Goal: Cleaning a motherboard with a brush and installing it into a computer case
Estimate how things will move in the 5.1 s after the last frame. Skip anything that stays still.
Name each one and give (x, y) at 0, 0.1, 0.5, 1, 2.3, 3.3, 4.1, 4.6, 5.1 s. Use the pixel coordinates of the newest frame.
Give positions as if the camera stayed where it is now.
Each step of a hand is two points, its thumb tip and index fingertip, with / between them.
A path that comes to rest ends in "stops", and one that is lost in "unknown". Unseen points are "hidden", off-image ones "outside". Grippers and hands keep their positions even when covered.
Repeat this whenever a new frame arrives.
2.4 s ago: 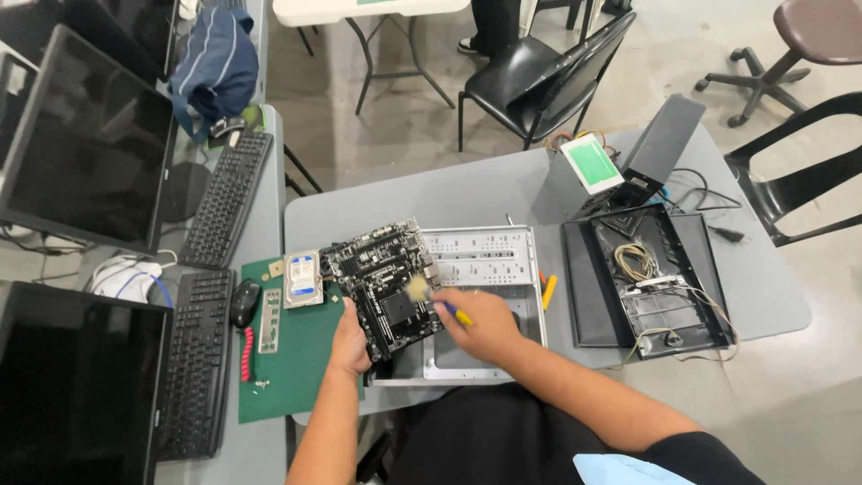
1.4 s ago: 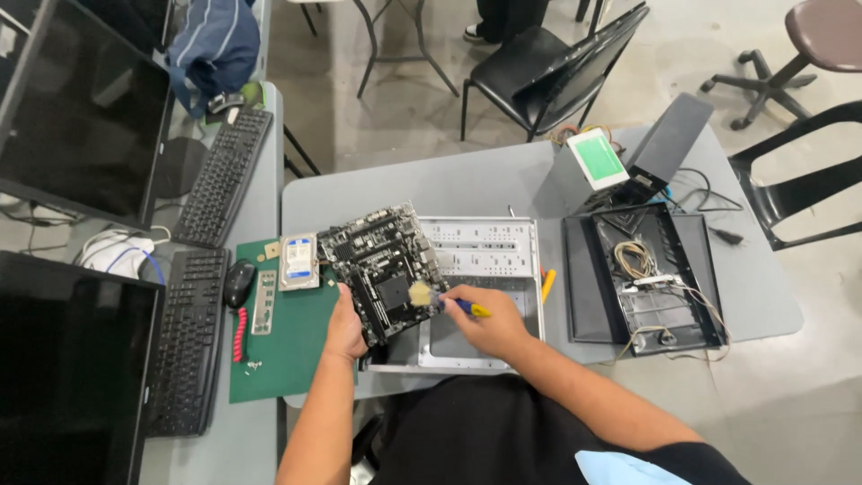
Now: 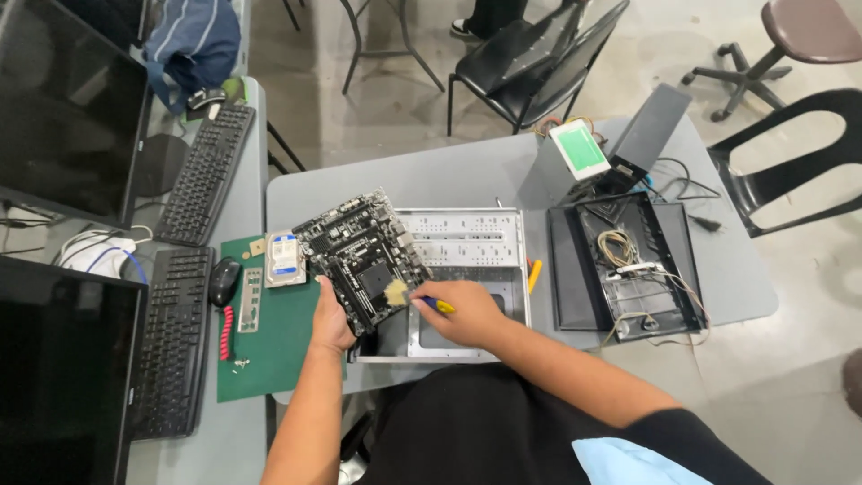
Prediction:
black motherboard: (364, 263) (363, 267) (367, 267) (370, 267) (366, 257) (369, 262) (369, 259) (388, 260) (275, 319)
brush with blue and yellow handle: (422, 299) (415, 302) (398, 313) (388, 330) hidden (587, 300) (546, 276) (536, 288) (531, 285)
left hand: (321, 290)/(350, 287) (318, 289)/(346, 285) (323, 278)/(352, 275) (331, 281)/(358, 283) (327, 276)/(338, 281) (325, 272)/(359, 272) (324, 266)/(363, 264) (337, 273)/(373, 271) (215, 354)/(255, 304)
right hand: (416, 300)/(414, 299) (408, 305)/(407, 301) (395, 316)/(391, 312) (383, 336)/(381, 332) outside (584, 264)/(575, 277) (550, 286)/(558, 268) (537, 263)/(530, 264) (453, 346)/(454, 351)

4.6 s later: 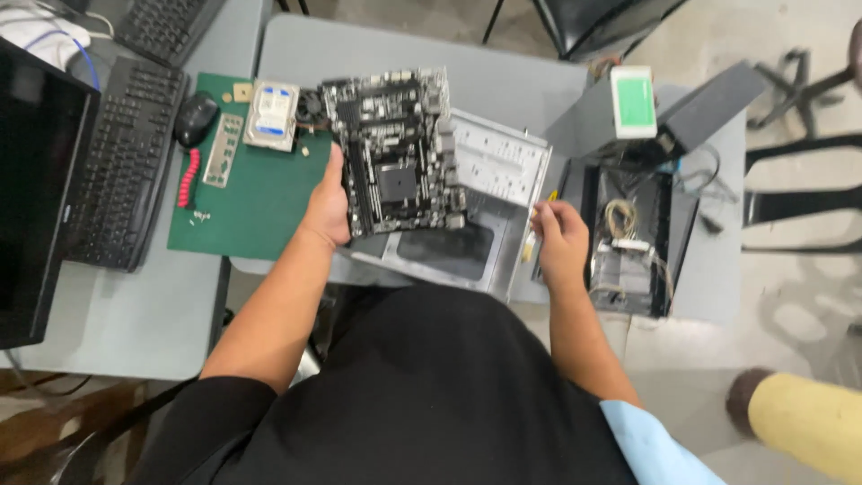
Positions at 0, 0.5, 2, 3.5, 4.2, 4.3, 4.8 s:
black motherboard: (393, 151) (252, 175) (428, 231) (323, 174) (237, 213) (265, 216) (278, 216)
left hand: (333, 147)/(373, 158) (175, 190)/(230, 149) (377, 182)/(411, 236) (255, 197)/(279, 190) (207, 209)/(224, 214) (221, 216)/(231, 220) (237, 210)/(244, 215)
right hand: (545, 207)/(538, 205) (432, 263)/(431, 269) (460, 250)/(449, 261) (369, 193)/(375, 194) (338, 185)/(333, 179) (361, 188)/(354, 186) (366, 216)/(358, 216)

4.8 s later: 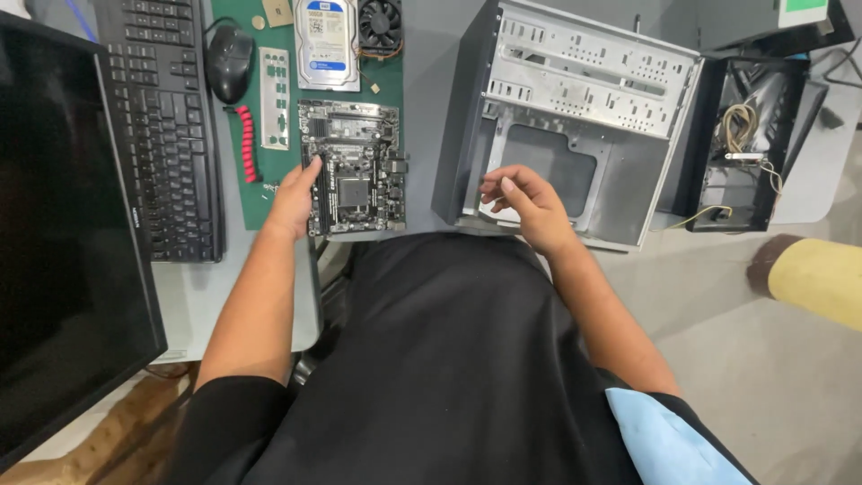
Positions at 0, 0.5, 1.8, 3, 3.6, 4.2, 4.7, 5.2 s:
silver I/O shield plate: (275, 98) (275, 98) (282, 91) (550, 202) (537, 194) (518, 217) hidden hidden
left hand: (304, 167)/(309, 169) (322, 164)/(301, 165) (284, 132)/(273, 129) (528, 200)/(533, 193) (489, 259)/(476, 281) (483, 234)/(496, 210) (482, 219)/(481, 213) (461, 217)/(477, 211)
right hand: (504, 180)/(488, 178) (504, 176)/(488, 176) (505, 173)/(492, 173) (573, 203)/(562, 202) (554, 196)/(551, 188) (530, 215)/(525, 208) (522, 227)/(516, 224) (531, 220)/(520, 219)

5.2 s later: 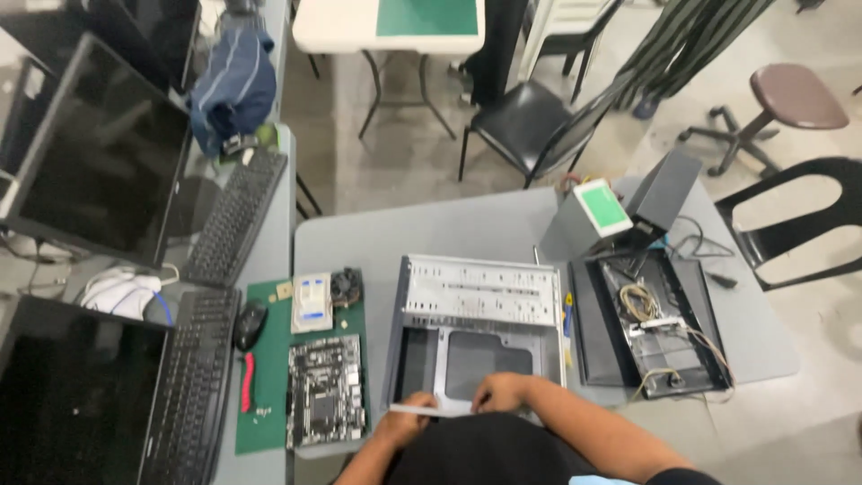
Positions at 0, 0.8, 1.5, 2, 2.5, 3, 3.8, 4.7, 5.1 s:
right hand: (480, 410)/(474, 412) (484, 411)/(483, 411) (483, 413)/(485, 411) (480, 405)/(496, 412) (477, 404)/(497, 415) (476, 408)/(488, 411) (466, 392)/(477, 410) (465, 405)/(470, 409) (464, 406)/(474, 411)

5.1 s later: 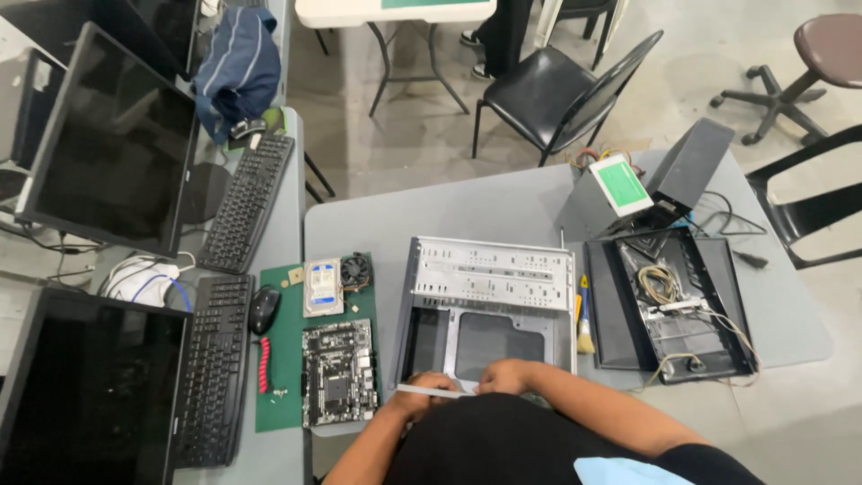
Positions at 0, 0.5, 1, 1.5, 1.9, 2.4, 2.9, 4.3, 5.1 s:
black motherboard: (339, 372) (339, 372) (339, 372) (339, 372) (339, 372) (339, 372) (341, 369) (282, 342) (519, 326)
left hand: (449, 400)/(456, 395) (456, 397)/(457, 394) (448, 398)/(455, 394) (409, 406)/(404, 403) (343, 394)/(312, 386) (305, 386)/(295, 391) (299, 390)/(301, 397) (220, 352)/(224, 357) (484, 295)/(471, 277)
right hand: (473, 389)/(485, 393) (475, 385)/(483, 390) (471, 383)/(481, 396) (474, 383)/(482, 388) (469, 382)/(476, 389) (472, 375)/(474, 374) (472, 372)/(477, 373) (469, 361)/(475, 364) (532, 333)/(540, 299)

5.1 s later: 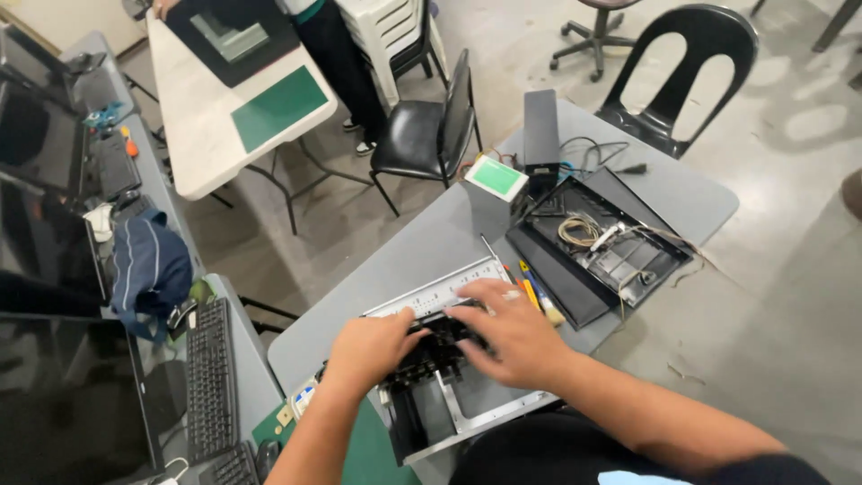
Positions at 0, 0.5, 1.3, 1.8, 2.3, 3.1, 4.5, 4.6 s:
black motherboard: (428, 350) (427, 367) (451, 356) (449, 372) (446, 356) (437, 356) stops
silver I/O shield plate: hidden hidden hidden hidden (483, 429) (486, 422) (473, 410) (474, 410)
left hand: (419, 336)/(403, 327) (444, 340)/(432, 327) (431, 482)/outside (430, 433)/(431, 423) (438, 421)/(432, 407) (452, 424)/(451, 423) (446, 426)/(455, 415) (447, 425)/(456, 416)
right hand: (462, 345)/(449, 314) (446, 356)/(460, 328) (444, 339)/(475, 326) (435, 351)/(465, 336) (455, 343)/(480, 326) (448, 342)/(485, 334) stops

